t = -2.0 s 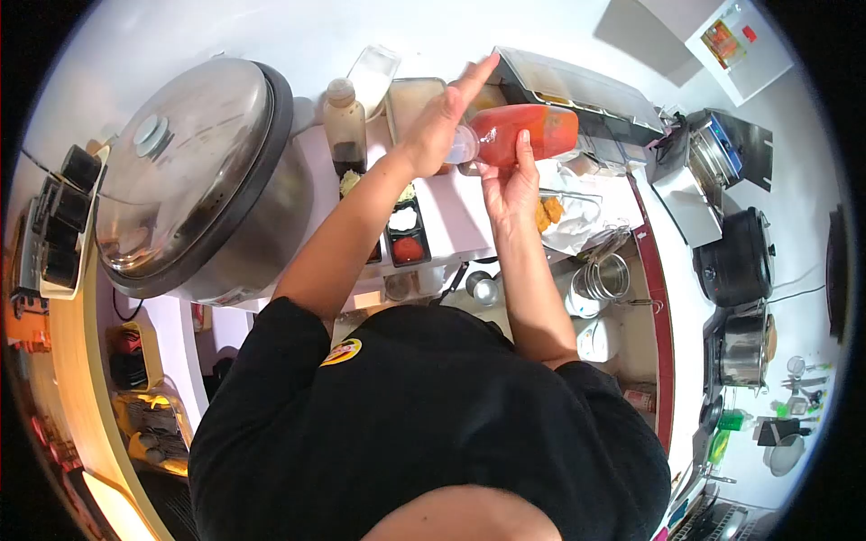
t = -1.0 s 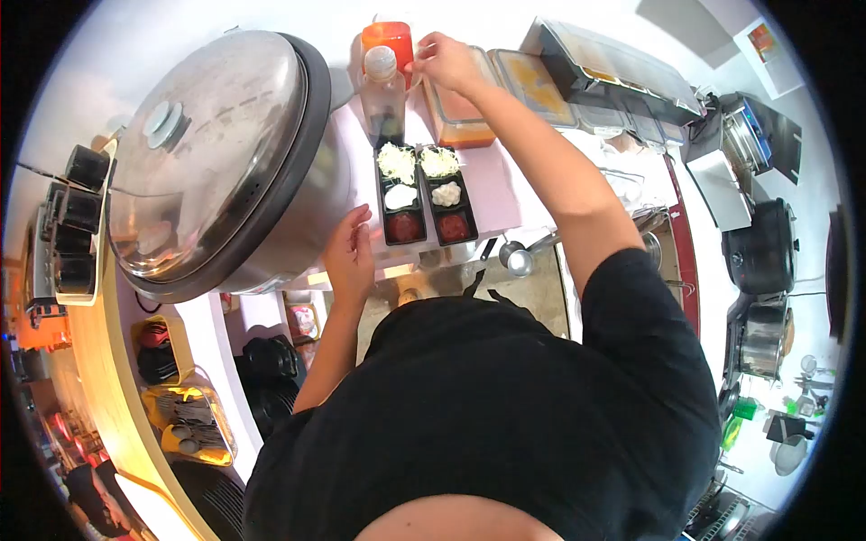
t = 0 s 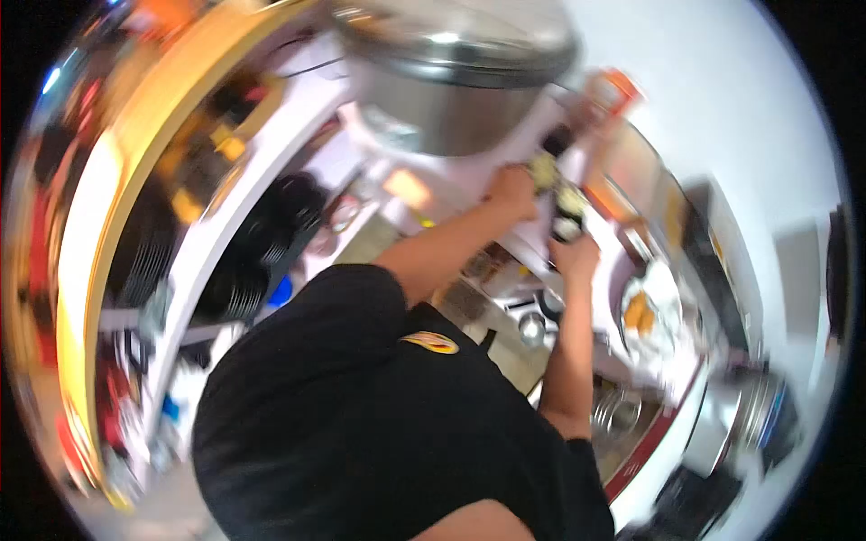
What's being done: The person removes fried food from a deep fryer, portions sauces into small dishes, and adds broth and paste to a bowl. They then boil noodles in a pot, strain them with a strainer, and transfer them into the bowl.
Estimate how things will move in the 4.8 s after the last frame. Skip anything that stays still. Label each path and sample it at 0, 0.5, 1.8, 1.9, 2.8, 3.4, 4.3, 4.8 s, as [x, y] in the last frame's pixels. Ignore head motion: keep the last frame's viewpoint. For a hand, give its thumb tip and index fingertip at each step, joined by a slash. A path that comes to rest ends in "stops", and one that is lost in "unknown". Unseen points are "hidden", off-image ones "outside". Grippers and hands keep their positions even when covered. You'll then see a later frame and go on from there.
black three-compartment condiment dish: [539, 173] [303, 311] [162, 263] [359, 238] [553, 207] stops
black three-compartment condiment dish: [568, 216] [520, 280] [355, 226] [531, 264] [593, 255] stops
flat black serving tray: hidden hidden hidden hidden hidden [139, 255] [96, 175] [107, 177]
flat black serving tray: hidden hidden hidden hidden hidden hidden [102, 336] [116, 401]
left hand: [530, 216]/[519, 185] [333, 327]/[303, 298] [168, 284]/[159, 240] [348, 269]/[345, 216] [356, 217]/[355, 218] [112, 308]/[120, 304] [122, 346]/[122, 345] [137, 483]/[130, 474]
right hand: [550, 241]/[577, 238] [523, 326]/[548, 300] [352, 282]/[389, 251] [518, 294]/[551, 294] [365, 231]/[368, 227] [150, 212]/[157, 214] [120, 122]/[130, 113] [127, 135]/[132, 134]

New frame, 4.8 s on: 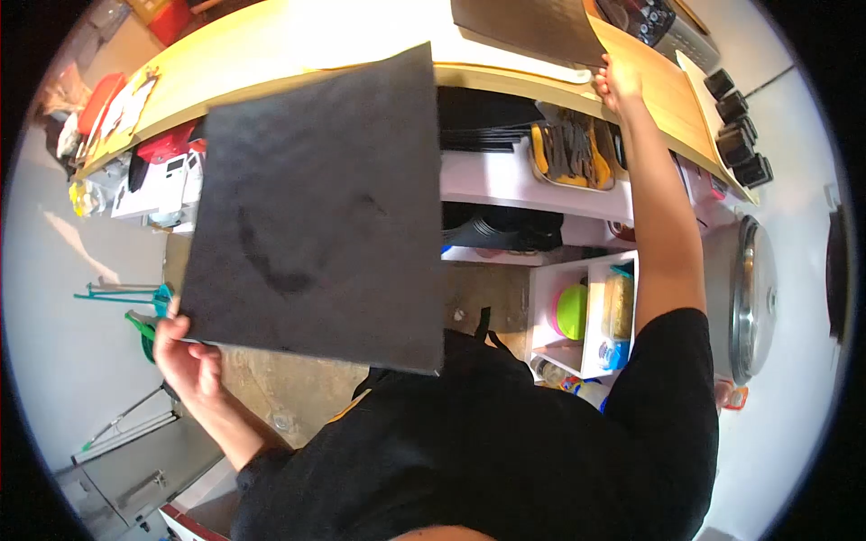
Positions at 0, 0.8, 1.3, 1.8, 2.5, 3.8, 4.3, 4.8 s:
black three-compartment condiment dish: [667, 415] [667, 415] [667, 415] [667, 411] [664, 395] hidden hidden hidden
flat black serving tray: [319, 216] [373, 4] [485, 33] [485, 33] [485, 33] hidden hidden hidden
left hand: [184, 318]/[181, 293] [266, 31]/[281, 29] [662, 321]/[665, 304] [664, 427]/[668, 397] [648, 400]/[661, 379] outside [622, 268]/[622, 264] outside
right hand: [602, 55]/[597, 57] [645, 356]/[644, 351] [641, 463]/[643, 476] [649, 449]/[646, 463] [640, 460]/[646, 470] outside [577, 408]/[583, 398] outside

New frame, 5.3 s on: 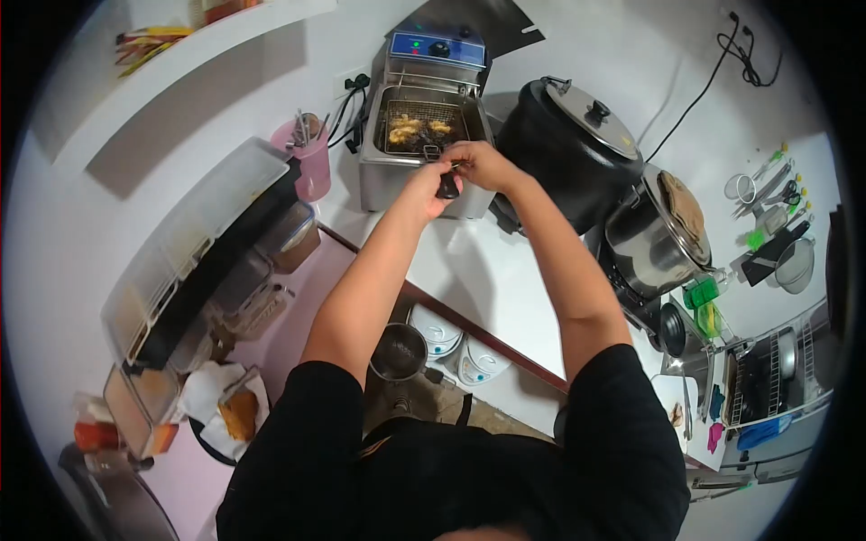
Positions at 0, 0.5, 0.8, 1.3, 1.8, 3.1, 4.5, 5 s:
metal fork: hidden [478, 105] [480, 117] [488, 130] [468, 116] [456, 117] hidden hidden
black bowl: [671, 330] [671, 330] [671, 330] [671, 330] [671, 330] [671, 330] [674, 335] [601, 340]
left hand: [446, 160]/[449, 162] [445, 194]/[441, 188] [453, 190]/[449, 186] [454, 198]/[450, 194] [456, 202]/[453, 196] [411, 166]/[429, 172] [595, 399]/[593, 402] [309, 453]/[304, 447]
right hand: [459, 171]/[444, 160] [507, 97]/[520, 100] [483, 108]/[503, 109] [501, 115]/[520, 115] [484, 103]/[507, 103] [459, 117]/[477, 116] [677, 355]/[679, 360] [623, 354]/[619, 352]

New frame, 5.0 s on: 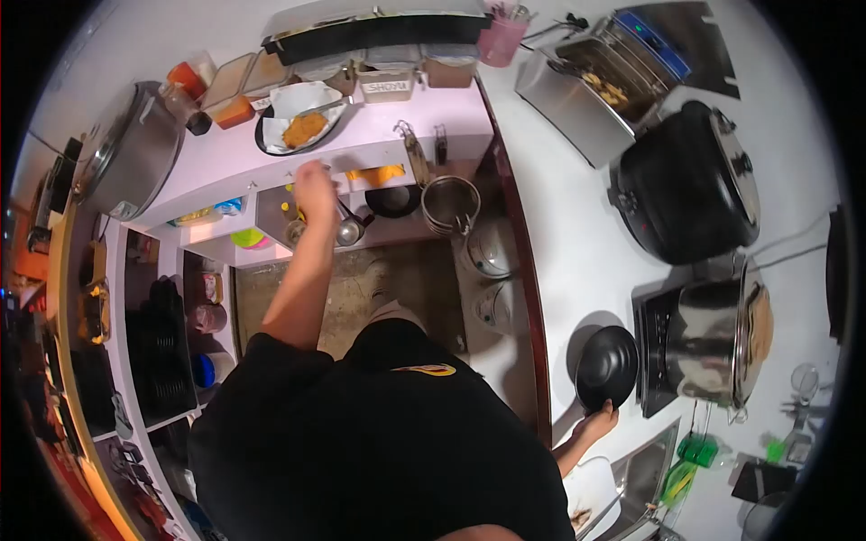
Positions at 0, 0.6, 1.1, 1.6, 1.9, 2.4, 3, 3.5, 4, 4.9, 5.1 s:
black bowl: [606, 369] [610, 352] stops
paper-lined black plate with fried cutlet and tongs: [300, 120] [272, 140] [203, 148] stops
clear plastic tub of brown paste: [329, 77] [329, 77] [328, 76] [334, 88] [319, 100] [309, 129] [315, 121] [300, 134] [313, 140] [519, 225] [548, 241]
translucent plastic tub lid: [329, 70] [329, 70] [330, 70] [338, 83] [325, 95] [314, 95] [279, 24] [352, 7] stops
small metal ladle: hidden hidden [350, 69] [355, 95] [335, 129] [309, 137] [310, 142] [292, 154] [328, 74] [609, 211] [639, 245]
left hand: [321, 166]/[322, 164] [240, 164]/[248, 169] [184, 187]/[193, 188] [277, 118]/[288, 116] [280, 99]/[290, 98] [260, 114]/[268, 111] [290, 141]/[296, 143] [270, 149]/[283, 149] [266, 152]/[283, 154] [473, 217]/[478, 225] [508, 228]/[513, 235]
right hand: [611, 400]/[608, 396] [515, 145]/[526, 151] [321, 66]/[339, 69] [327, 86]/[347, 83] [325, 126]/[341, 114] [337, 71]/[332, 74] [269, 17]/[266, 14] [283, 93]/[267, 84] [316, 72]/[331, 71] [654, 178]/[656, 189] [692, 222]/[690, 230]

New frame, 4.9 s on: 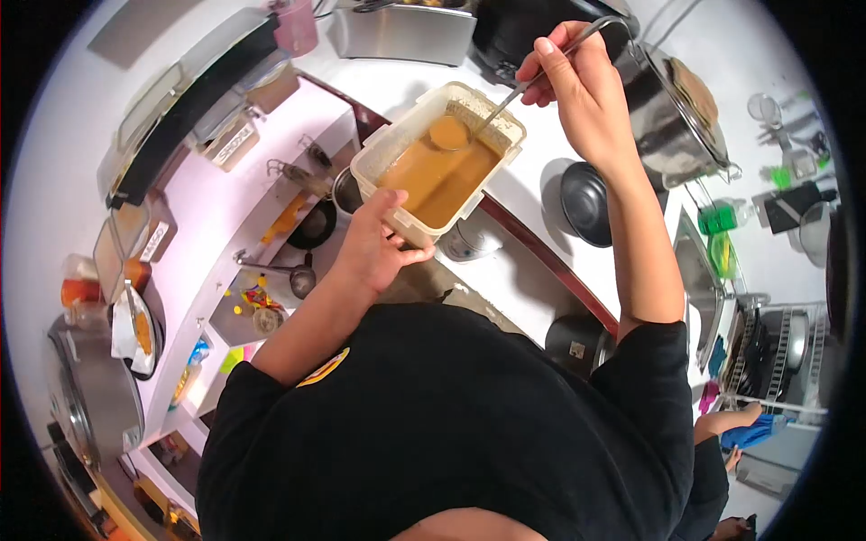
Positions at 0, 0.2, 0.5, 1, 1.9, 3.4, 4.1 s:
clear plastic tub of brown paste: [438, 165] [477, 158] [528, 155] [587, 170] [387, 131] [222, 475] [231, 428]
small metal ladle: [514, 95] [560, 103] [611, 118] [673, 154] [382, 181] [241, 484] [236, 452]
left hand: [399, 193]/[405, 193] [436, 177]/[442, 178] [498, 164]/[490, 167] [562, 171]/[547, 172] [352, 173]/[363, 161] [240, 502]/[236, 486] [219, 458]/[223, 444]
right hand: [541, 38]/[546, 47] [599, 54]/[599, 62] [662, 79]/[656, 88] [727, 126]/[722, 135] [431, 251]/[412, 248] [144, 502]/[142, 500] [149, 437]/[147, 429]

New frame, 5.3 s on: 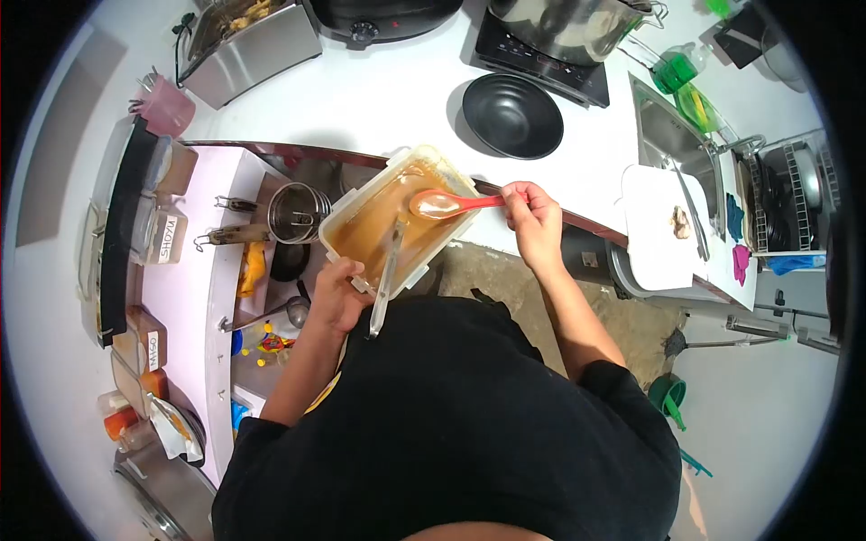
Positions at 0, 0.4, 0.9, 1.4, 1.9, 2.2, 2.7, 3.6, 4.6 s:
clear plastic tub of brown paste: [399, 223] [408, 201] [419, 190] [396, 201] [227, 282] [197, 332] [183, 313] [292, 324] [176, 346]
small metal ladle: [388, 270] [397, 252] [408, 244] [386, 260] [242, 344] [215, 375] [198, 364] [306, 346] [201, 347]
red and black soup spoon: [453, 203] [463, 178] [496, 147] [539, 116] [568, 110] [583, 103] [597, 99] [651, 144] hidden
left hand: [355, 266]/[365, 241] [361, 245]/[376, 222] [374, 233]/[388, 208] [346, 253]/[369, 224] [209, 363]/[218, 323] [192, 404]/[193, 373] [170, 386]/[178, 353] [307, 414]/[293, 373] [201, 368]/[202, 360]
right hand: [506, 190]/[503, 196] [525, 164]/[519, 172] [570, 139]/[561, 143] [576, 143]/[576, 135] [586, 160]/[581, 139] [614, 154]/[605, 126] [624, 150]/[612, 122] [655, 126]/[656, 123] [85, 267]/[85, 263]

